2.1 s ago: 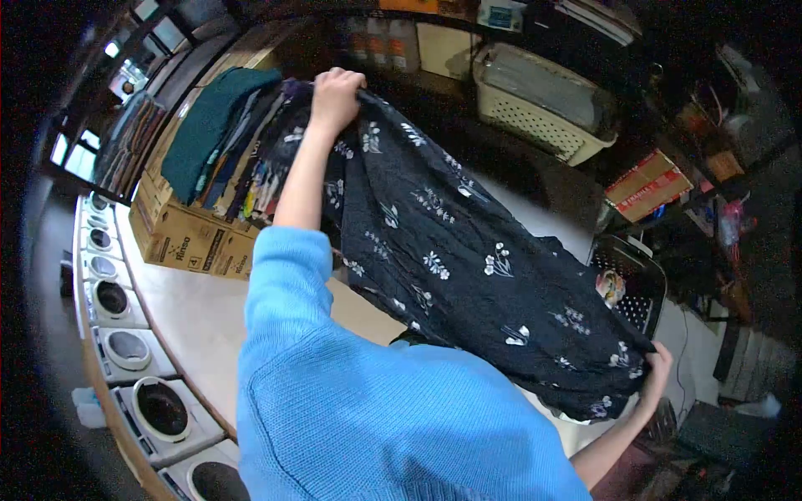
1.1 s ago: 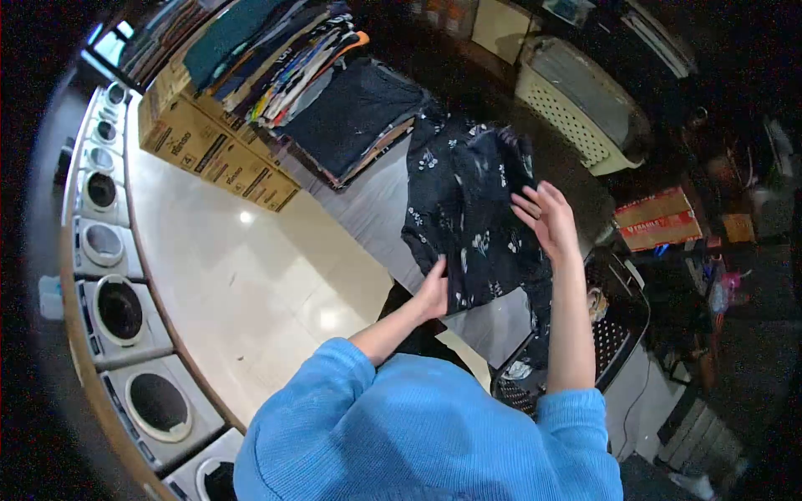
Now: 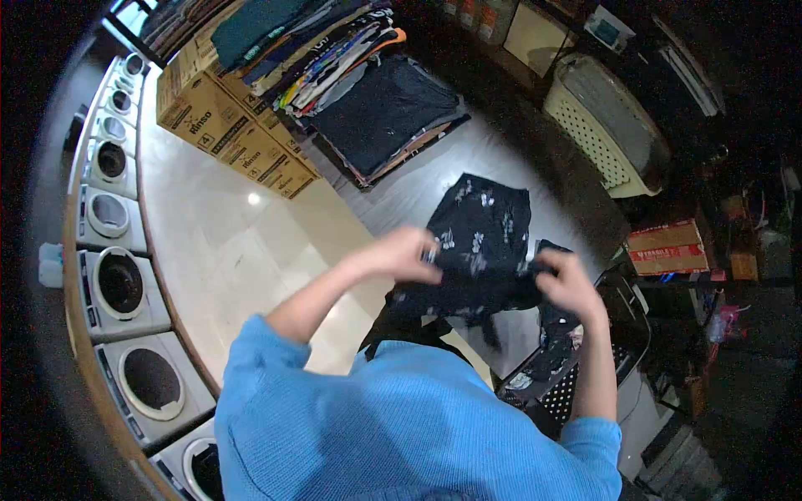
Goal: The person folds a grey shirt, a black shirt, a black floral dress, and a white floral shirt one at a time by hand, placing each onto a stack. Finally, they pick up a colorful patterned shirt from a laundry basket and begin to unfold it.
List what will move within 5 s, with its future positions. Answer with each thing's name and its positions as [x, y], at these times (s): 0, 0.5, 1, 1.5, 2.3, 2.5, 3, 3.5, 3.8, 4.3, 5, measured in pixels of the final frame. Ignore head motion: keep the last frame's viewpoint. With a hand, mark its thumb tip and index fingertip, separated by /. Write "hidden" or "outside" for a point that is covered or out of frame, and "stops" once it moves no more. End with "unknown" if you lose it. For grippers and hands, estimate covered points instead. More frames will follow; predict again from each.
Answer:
black floral pants: [476, 250] [482, 226] [414, 102] [393, 82] [387, 99] [389, 100] [397, 108] stops
black floral shirt: [555, 326] [555, 326] [555, 326] [555, 326] [555, 326] [555, 326] [580, 229] [674, 379] [680, 392] [661, 150] [561, 251]
left hand: [434, 280]/[432, 261] [452, 243]/[430, 225] [410, 54]/[418, 44] [375, 89]/[372, 62] [353, 75]/[349, 69] [346, 82]/[342, 79] [389, 130]/[387, 99] [523, 264]/[540, 228] [573, 205]/[595, 198] outside [469, 185]/[469, 161]
right hand: [544, 281]/[538, 268] [489, 253]/[517, 253] [403, 128]/[438, 118] [349, 120]/[350, 116] [394, 125]/[398, 131] [379, 131]/[382, 136] [519, 229]/[553, 231] [529, 273]/[539, 256] [631, 331]/[649, 317] [774, 325]/[792, 303] [556, 336]/[570, 347]

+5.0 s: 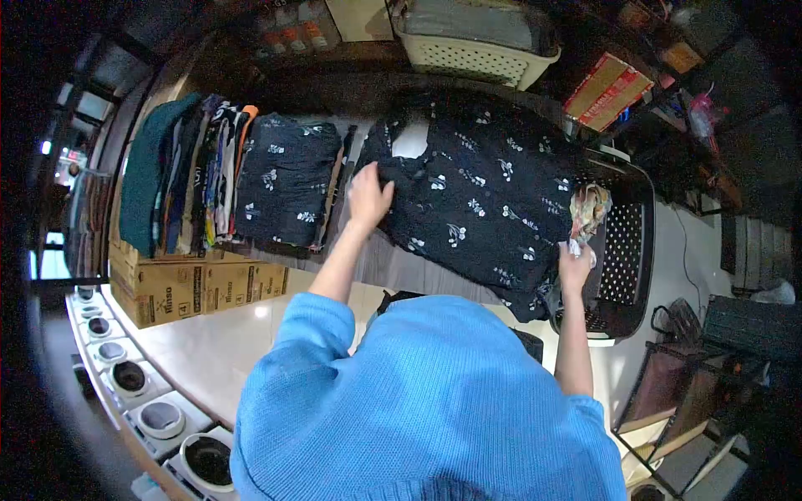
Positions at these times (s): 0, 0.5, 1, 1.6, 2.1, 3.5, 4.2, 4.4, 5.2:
black floral shirt: [479, 200] [463, 219] [483, 220] [472, 228] outside [454, 196] [468, 181] [468, 172] [466, 179]
left hand: [391, 184]/[376, 166] [348, 266]/[333, 262] [452, 156]/[433, 157] [403, 150]/[430, 163] unknown
right hand: [563, 243]/[582, 242] [549, 303]/[557, 296] [560, 165]/[564, 154] [574, 217]/[562, 186] unknown

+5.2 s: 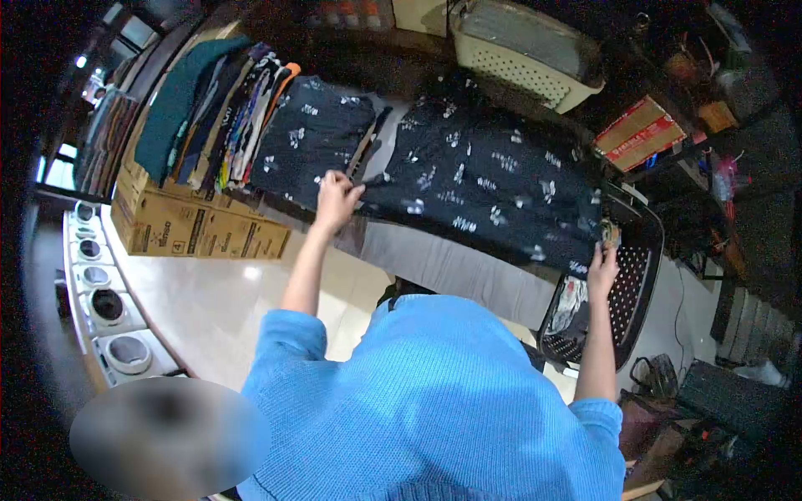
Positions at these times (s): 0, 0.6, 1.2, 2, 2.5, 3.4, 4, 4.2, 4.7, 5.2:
black floral shirt: [489, 182] [465, 207] [447, 194] [469, 207] [468, 198] [485, 202] [452, 223] [442, 219] [429, 222] [439, 227]
left hand: [360, 189]/[349, 191] [344, 228]/[335, 226] [397, 240]/[381, 213] [352, 226]/[351, 214] [390, 181]/[387, 173] [439, 111]/[439, 105] [373, 184]/[370, 178] [381, 163]/[375, 165] [386, 151]/[373, 141] [382, 153]/[377, 144]
right hand: [598, 246]/[604, 245] [575, 295]/[583, 289] [471, 101]/[472, 89] [549, 292]/[548, 285] [537, 246]/[543, 248] [590, 198]/[587, 180] [532, 228]/[537, 222] [464, 170]/[454, 159] [415, 171]/[406, 164] [461, 211]/[455, 204]

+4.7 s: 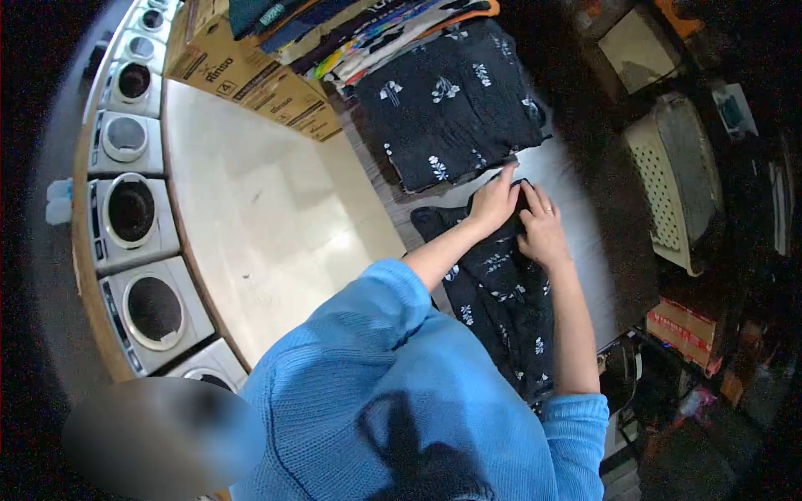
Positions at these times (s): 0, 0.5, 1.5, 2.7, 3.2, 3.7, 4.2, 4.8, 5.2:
black floral shirt: [499, 288] [505, 308] [524, 314] [503, 313] [514, 323] [506, 306] [496, 291] [503, 301] [502, 287]
left hand: [518, 186]/[513, 163] [511, 182]/[513, 167] [531, 186]/[525, 161] [487, 244]/[510, 235] [468, 218]/[493, 212] [492, 311]/[514, 278] unknown
right hand: [526, 233]/[525, 217] [534, 323]/[536, 316] [582, 371]/[595, 365] [556, 362]/[565, 360] [561, 395]/[565, 389] [591, 356]/[595, 359] [544, 361]/[559, 365] [581, 314]/[577, 305] [536, 331]/[527, 331]

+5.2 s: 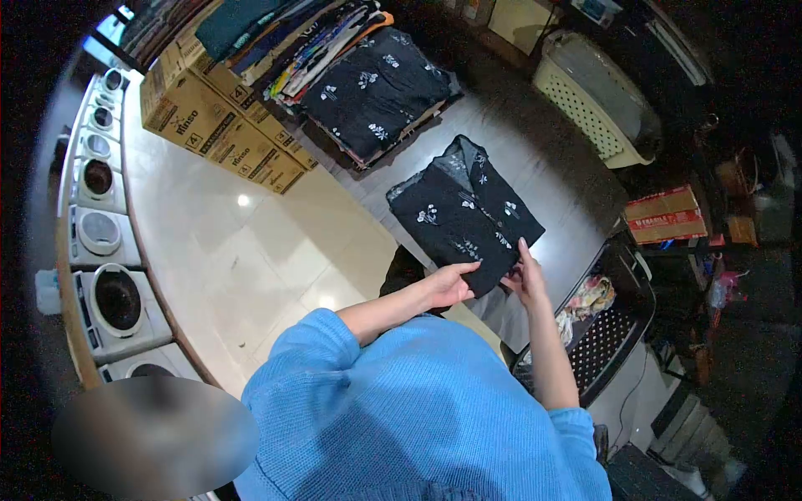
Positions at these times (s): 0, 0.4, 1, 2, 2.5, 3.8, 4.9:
black floral shirt: [466, 213] [486, 221] [390, 171] [360, 79] [349, 69] [385, 92] [391, 92]
left hand: [479, 262]/[491, 264] [452, 212]/[479, 231] [386, 135]/[415, 141] [302, 74]/[315, 85] [332, 78]/[331, 58] [387, 42]/[386, 27] [446, 70]/[443, 67]
right hand: [516, 241]/[510, 250] [511, 212]/[523, 204] [426, 168]/[472, 158] [380, 90]/[380, 103] [367, 31]/[370, 27] [446, 75]/[441, 69] [334, 119]/[354, 91]

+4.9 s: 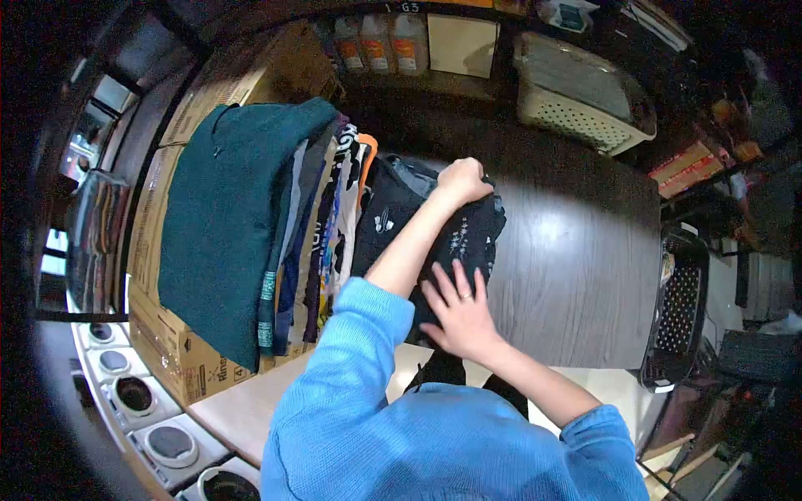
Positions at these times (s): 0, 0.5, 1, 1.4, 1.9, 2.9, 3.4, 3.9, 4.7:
black floral shirt: [439, 238] [457, 251] [440, 254] stops
white patterned shirt: [654, 327] [654, 327] [654, 327] [654, 327] [640, 318] [684, 301] [610, 297] [633, 296] [711, 373]
left hand: [489, 189]/[478, 181] [438, 157]/[428, 160] [414, 172]/[403, 150] [498, 228]/[483, 194] [548, 323]/[529, 304] [603, 228]/[598, 219] [556, 311]/[533, 301] [537, 232]/[531, 233] [461, 107]/[418, 48]
right hand: [429, 326]/[430, 284] [436, 339]/[423, 296] [468, 353]/[448, 316] [644, 313]/[647, 298] [628, 329]/[634, 321] [724, 298]/[719, 288] [653, 317]/[659, 313] [711, 285]/[704, 287] [752, 358]/[755, 340]

